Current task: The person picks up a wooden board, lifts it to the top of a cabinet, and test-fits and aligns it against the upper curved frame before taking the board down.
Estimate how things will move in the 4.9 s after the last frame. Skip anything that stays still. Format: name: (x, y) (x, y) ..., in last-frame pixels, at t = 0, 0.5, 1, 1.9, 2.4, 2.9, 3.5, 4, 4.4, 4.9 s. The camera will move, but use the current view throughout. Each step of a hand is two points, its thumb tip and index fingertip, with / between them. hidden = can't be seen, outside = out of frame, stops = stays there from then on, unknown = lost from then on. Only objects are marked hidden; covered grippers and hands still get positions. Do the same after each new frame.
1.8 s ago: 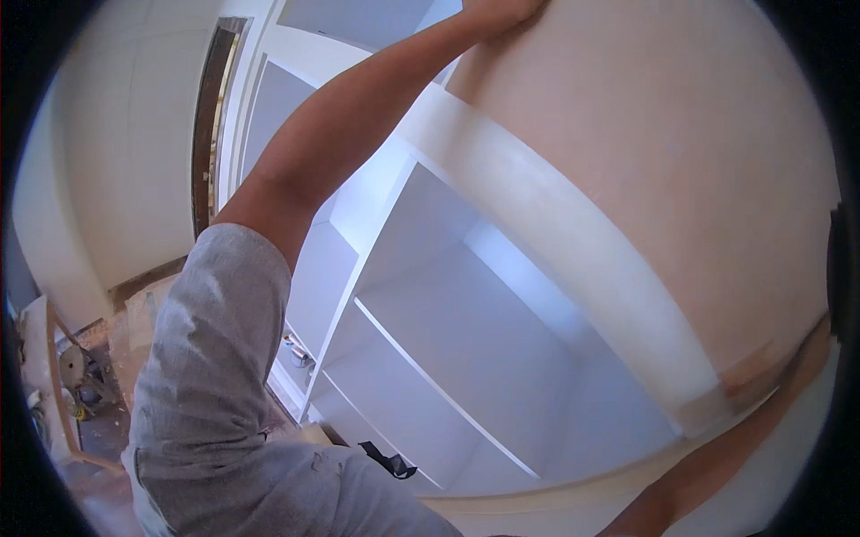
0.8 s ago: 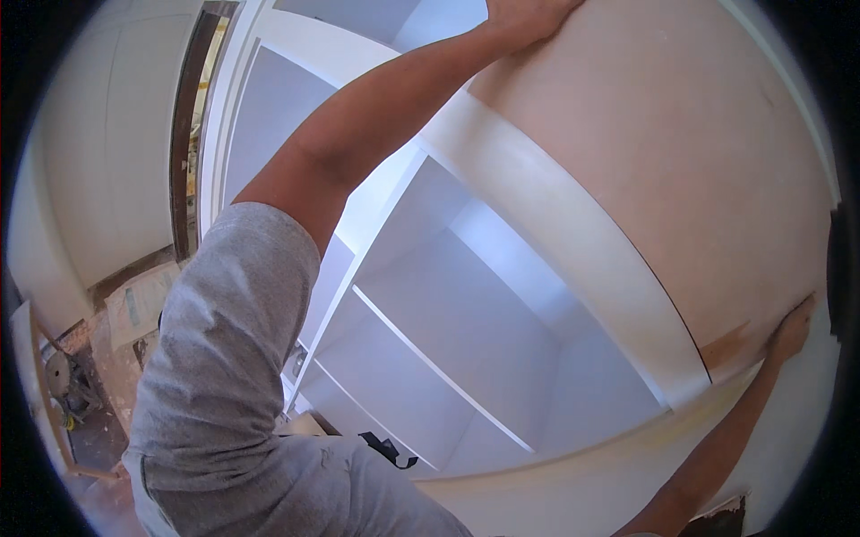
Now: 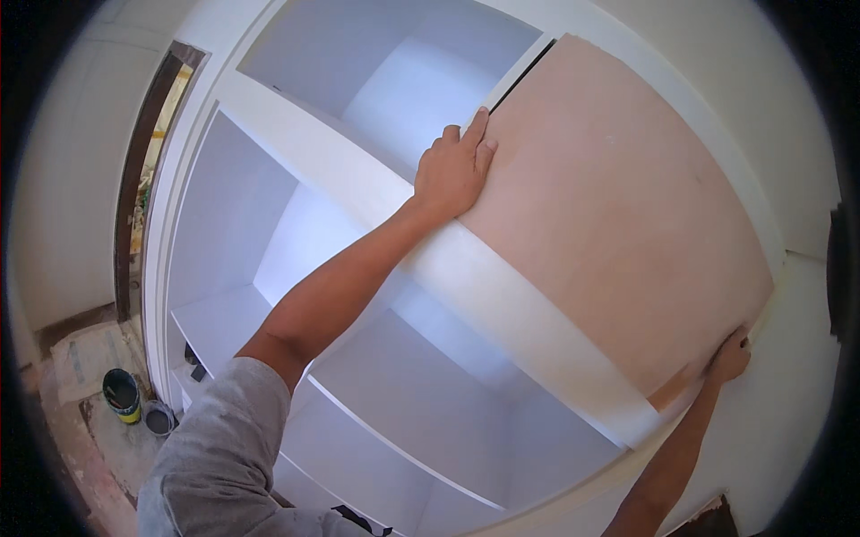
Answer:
rectangular plywood board: (632, 215) (632, 219) (622, 216) (612, 230) (597, 245) (587, 239) (630, 224) (633, 235) (626, 225) (627, 216)
left hand: (494, 140)/(481, 112) (485, 141)/(477, 113) (534, 101)/(513, 76) (538, 72)/(511, 47) unknown
right hand: (746, 319)/(736, 332) (746, 320)/(738, 332) (743, 316)/(732, 335) (742, 314)/(733, 325) (751, 315)/(746, 324) (741, 319)/(741, 326) (741, 327)/(734, 336) (738, 323)/(734, 336) (742, 337)/(736, 343) (740, 320)/(731, 329)

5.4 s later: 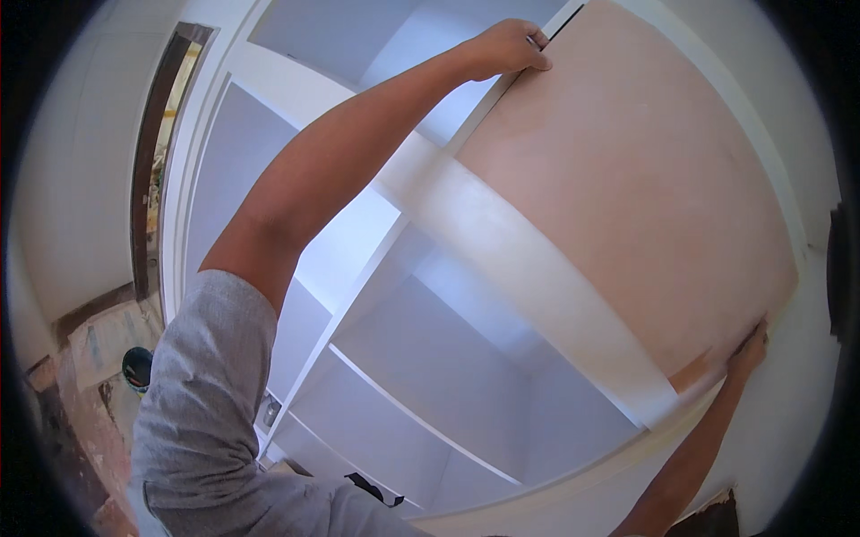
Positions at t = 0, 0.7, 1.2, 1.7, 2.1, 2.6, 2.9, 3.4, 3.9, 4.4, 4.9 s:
rectangular plywood board: (665, 185) (653, 217) (671, 209) (698, 198) (739, 173) (742, 159) (662, 233) (596, 297) (647, 265) (670, 192) (685, 199)
left hand: (551, 64)/(546, 49) (563, 67)/(526, 32) (571, 59)/(523, 37) (589, 55)/(548, 39) outside outside (434, 6)/(468, 36) (354, 76)/(407, 58) (424, 51)/(417, 57) outside (554, 11)/(540, 14)
right hand: (765, 314)/(754, 315) (766, 314)/(757, 318) (765, 319)/(752, 321) (757, 342)/(761, 331) (798, 374)/(794, 351) (799, 398)/(801, 375) (789, 421)/(786, 401) (766, 408)/(767, 376) (762, 366)/(764, 342) (781, 304)/(783, 297) (777, 312)/(776, 307)

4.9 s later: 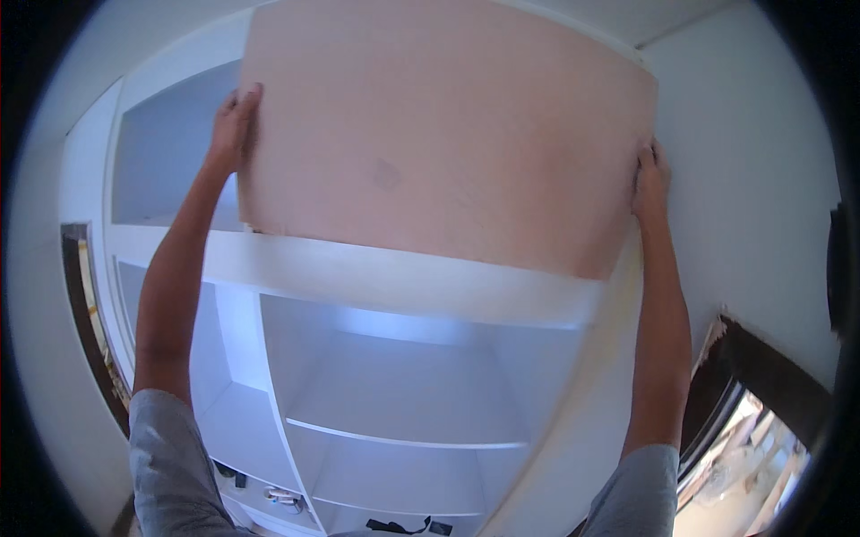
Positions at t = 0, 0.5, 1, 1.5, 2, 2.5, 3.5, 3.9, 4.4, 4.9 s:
rectangular plywood board: (454, 128) (467, 118) (465, 134) (461, 133) (470, 130) (469, 133) (468, 136) (480, 137) (480, 136) (487, 138)
left hand: (262, 80)/(265, 84) (283, 72)/(279, 77) (281, 82)/(283, 85) (282, 81)/(285, 87) (290, 77)/(287, 83) (284, 86)/(284, 92) (280, 131)/(249, 131) (267, 127)/(245, 143) (262, 121)/(243, 136) (268, 126)/(242, 136)
right hand: (647, 139)/(649, 135) (662, 140)/(659, 137) (656, 145)/(661, 134) (651, 135)/(650, 135) (645, 146)/(648, 139) (638, 149)/(644, 149) (611, 224)/(617, 228) (604, 251)/(613, 253) (598, 266)/(609, 262) (610, 262)/(626, 253)

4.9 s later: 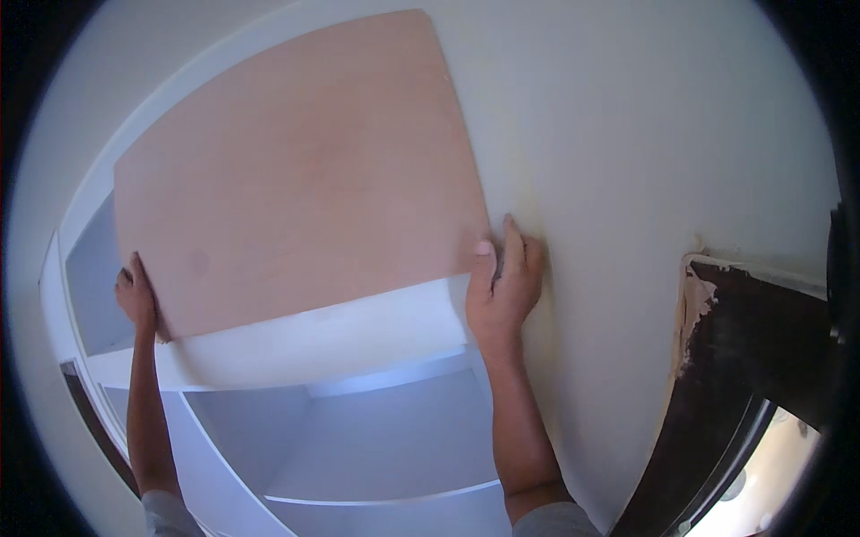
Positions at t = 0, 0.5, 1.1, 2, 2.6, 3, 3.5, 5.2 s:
rectangular plywood board: (275, 175) (262, 189) (160, 277) outside hidden hidden hidden (244, 185)
left hand: (135, 252)/(128, 266) (145, 245)/(142, 259) (77, 324)/(91, 326) unknown
right hand: (480, 241)/(509, 216) (457, 144)/(499, 140) (509, 200)/(526, 192) (359, 514)/(356, 502) (264, 515)/(252, 515) outside outside (483, 32)/(486, 45)

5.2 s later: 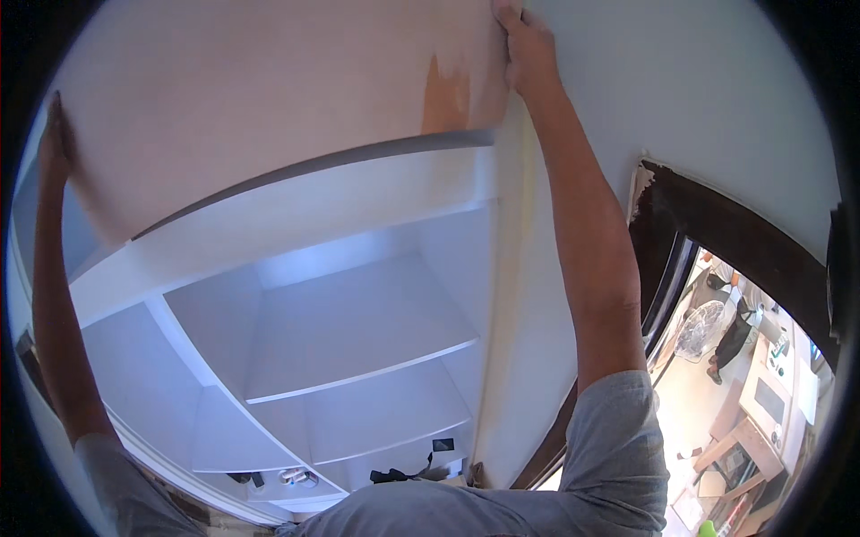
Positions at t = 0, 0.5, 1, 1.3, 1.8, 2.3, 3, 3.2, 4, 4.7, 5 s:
rectangular plywood board: (262, 74) (275, 70) (284, 52) (263, 57) (261, 52) (263, 55) (256, 61) (258, 58) (281, 60) (297, 44) (292, 44)
right hand: (501, 3)/(493, 6) (492, 29)/(489, 36) (502, 37)/(507, 44) (494, 24)/(504, 41) (500, 26)/(510, 42) (502, 24)/(513, 43) (498, 27)/(510, 45) (512, 29)/(523, 36) (497, 38)/(504, 44) (475, 97)/(481, 97) (477, 94)/(481, 95)

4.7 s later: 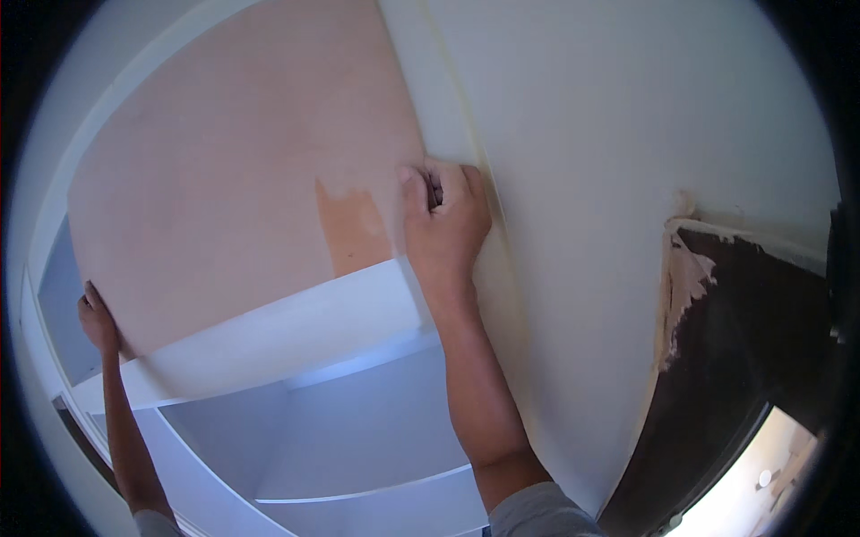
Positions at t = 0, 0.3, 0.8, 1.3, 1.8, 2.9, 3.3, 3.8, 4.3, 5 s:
rectangular plywood board: (215, 161) (211, 162) (208, 162) (209, 182) (200, 186) (82, 149) hidden hidden (66, 304) (120, 266)
right hand: (412, 172)/(425, 169) (412, 167)/(423, 166) (412, 164)/(419, 167) (407, 167)/(436, 149) (405, 162)/(445, 150) (302, 68)/(365, 50) outside unknown

